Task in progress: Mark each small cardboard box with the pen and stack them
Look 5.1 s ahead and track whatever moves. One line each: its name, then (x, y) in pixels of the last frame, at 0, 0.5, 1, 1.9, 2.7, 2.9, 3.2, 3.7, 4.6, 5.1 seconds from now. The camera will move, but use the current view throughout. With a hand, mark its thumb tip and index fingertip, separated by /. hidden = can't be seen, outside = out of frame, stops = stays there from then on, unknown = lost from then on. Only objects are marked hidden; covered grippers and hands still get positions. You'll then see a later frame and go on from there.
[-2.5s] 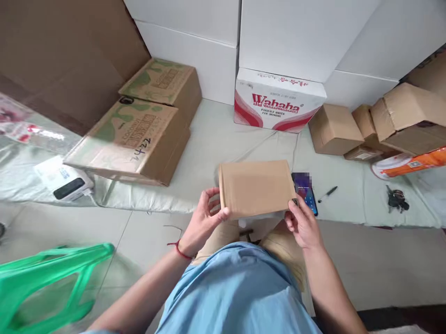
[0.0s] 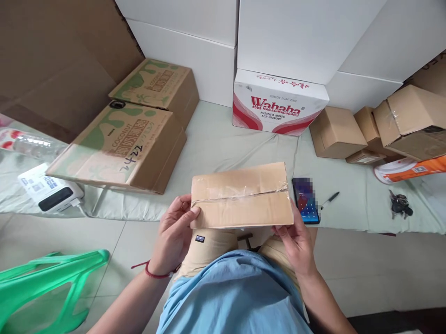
small cardboard box with black corner mark: (241, 197) (240, 214) (234, 212) (251, 204) (242, 198) (236, 200) (247, 194) (254, 197) (236, 190) (234, 189)
black and clear pen: (331, 199) (331, 199) (331, 199) (331, 199) (331, 199) (331, 199) (331, 199) (331, 199) (331, 200) (362, 198)
left hand: (200, 205)/(198, 199) (199, 198)/(201, 199) (185, 186)/(198, 189) (210, 206)/(213, 195) (202, 204)/(209, 196) (190, 202)/(197, 197) (200, 222)/(193, 197) (202, 236)/(206, 220) (271, 189)/(278, 178) (274, 201)/(277, 178)
right hand: (278, 223)/(284, 201) (266, 248)/(265, 232) (270, 248)/(262, 232) (291, 223)/(288, 207) (289, 231)/(291, 213) (279, 243)/(280, 221) (316, 223)/(295, 203) (298, 216)/(297, 198) (334, 203)/(327, 195) (355, 200)/(360, 200)

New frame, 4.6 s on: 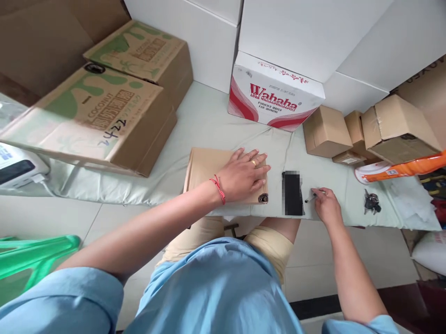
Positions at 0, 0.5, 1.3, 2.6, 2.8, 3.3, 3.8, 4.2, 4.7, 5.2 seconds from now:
black and clear pen: (314, 195) (342, 194) (290, 220) (287, 223) (289, 220) (293, 216) (293, 217) (293, 215) (293, 215) (288, 219)
left hand: (262, 180)/(269, 170) (264, 192)/(268, 170) unknown
right hand: (317, 198)/(311, 190) (335, 196)/(339, 196) (271, 207)/(270, 206) (269, 208)/(267, 211) (271, 206)/(270, 207) (276, 202)/(274, 203) (278, 203)/(276, 206) (276, 201)/(274, 203) (278, 203)/(276, 205) (273, 204)/(271, 203)

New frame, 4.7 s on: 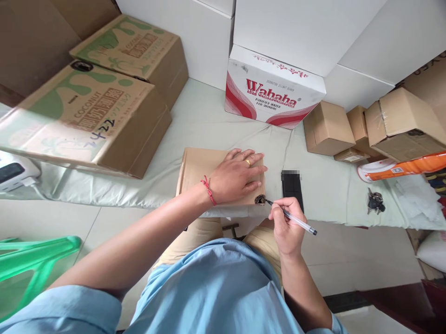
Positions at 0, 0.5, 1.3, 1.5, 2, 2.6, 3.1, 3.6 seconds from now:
small cardboard box with black corner mark: (222, 179) (222, 179) (227, 180) (226, 181) (214, 165) (181, 82) (197, 93) (197, 93)
black and clear pen: (292, 217) (287, 221) (332, 219) (334, 214) (317, 180) stops
left hand: (257, 182)/(265, 170) (257, 183)/(265, 170) (217, 208)/(227, 159) (210, 211)/(229, 164) (210, 189)/(201, 143) (205, 95)/(160, 68) (218, 113)/(198, 80) (186, 173)/(181, 162)
right hand: (276, 204)/(274, 207) (271, 206)/(269, 205) (323, 209)/(321, 206) (328, 205)/(326, 202) (324, 206)/(334, 197) (324, 207)/(322, 203) (326, 205)/(325, 201) (336, 147)/(357, 142)

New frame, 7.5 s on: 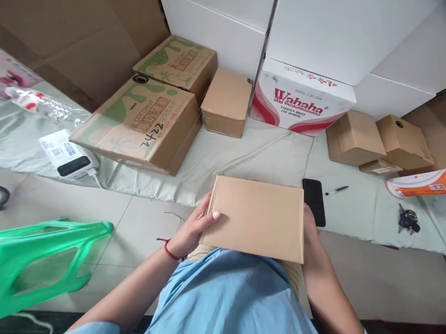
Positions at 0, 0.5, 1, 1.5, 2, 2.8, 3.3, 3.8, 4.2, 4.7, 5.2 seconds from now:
small cardboard box with taped seam: (254, 218) (268, 205) (272, 206) (266, 204) (256, 194) (280, 195) (272, 211) (272, 197) (274, 194) (263, 196) (264, 189)
left hand: (220, 210)/(225, 186) (234, 203)/(241, 185) (244, 212)/(239, 191) (235, 207)/(233, 193) (217, 194)/(218, 195) (241, 220)/(238, 183) (236, 220)/(239, 190) (232, 221)/(234, 187) (225, 211)/(230, 191) (231, 208)/(221, 191) (226, 211)/(217, 191)
right hand: (287, 196)/(283, 198) (308, 209)/(297, 205) (312, 207)/(299, 205) (311, 219)/(300, 203) (322, 233)/(310, 223) (317, 225)/(313, 215) (319, 223)/(307, 210) (306, 233)/(307, 213) (301, 235)/(313, 213) (297, 240)/(310, 219) (314, 239)/(311, 215)

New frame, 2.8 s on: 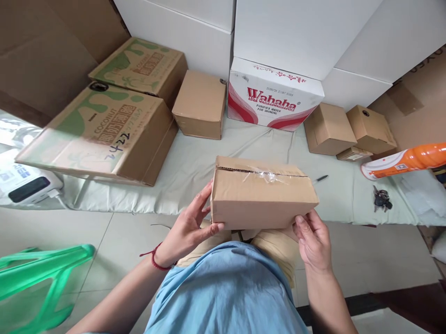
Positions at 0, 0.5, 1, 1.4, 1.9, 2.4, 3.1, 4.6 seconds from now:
small cardboard box with taped seam: (261, 192) (254, 208) (253, 195) (255, 192) (243, 196) (244, 188) (255, 195) (234, 195)
left hand: (223, 221)/(219, 185) (219, 223)/(219, 192) (211, 224)/(212, 190) (203, 216)/(209, 194) (211, 211)/(201, 195) (207, 215)/(195, 196) (201, 215)/(201, 208) (199, 230)/(188, 225)
right hand: (297, 216)/(294, 207) (300, 214)/(290, 202) (288, 225)/(289, 205) (285, 228)/(295, 204) (280, 233)/(287, 211) (294, 230)/(291, 207) (295, 232)/(297, 215) (279, 224)/(278, 215)

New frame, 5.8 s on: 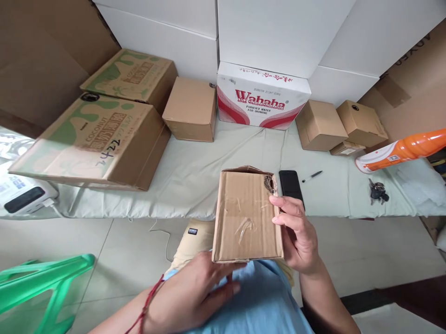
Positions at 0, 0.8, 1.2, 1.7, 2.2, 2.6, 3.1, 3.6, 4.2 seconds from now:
black and clear pen: (314, 174) (314, 174) (307, 179) (326, 172) hidden hidden hidden hidden hidden
left hand: (237, 288)/(253, 275) (282, 257)/(283, 220) (285, 252)/(283, 218) (286, 249)/(284, 215) (286, 248)/(285, 218) (288, 252)/(285, 221) (288, 253)/(285, 224) (281, 248)/(286, 224) (282, 248)/(285, 222)
right hand: (279, 225)/(271, 221) (326, 182)/(321, 172) (314, 182)/(310, 180) (338, 179)/(339, 180) (288, 180)/(286, 176) (284, 184)/(279, 186) (279, 185)/(275, 189) stops

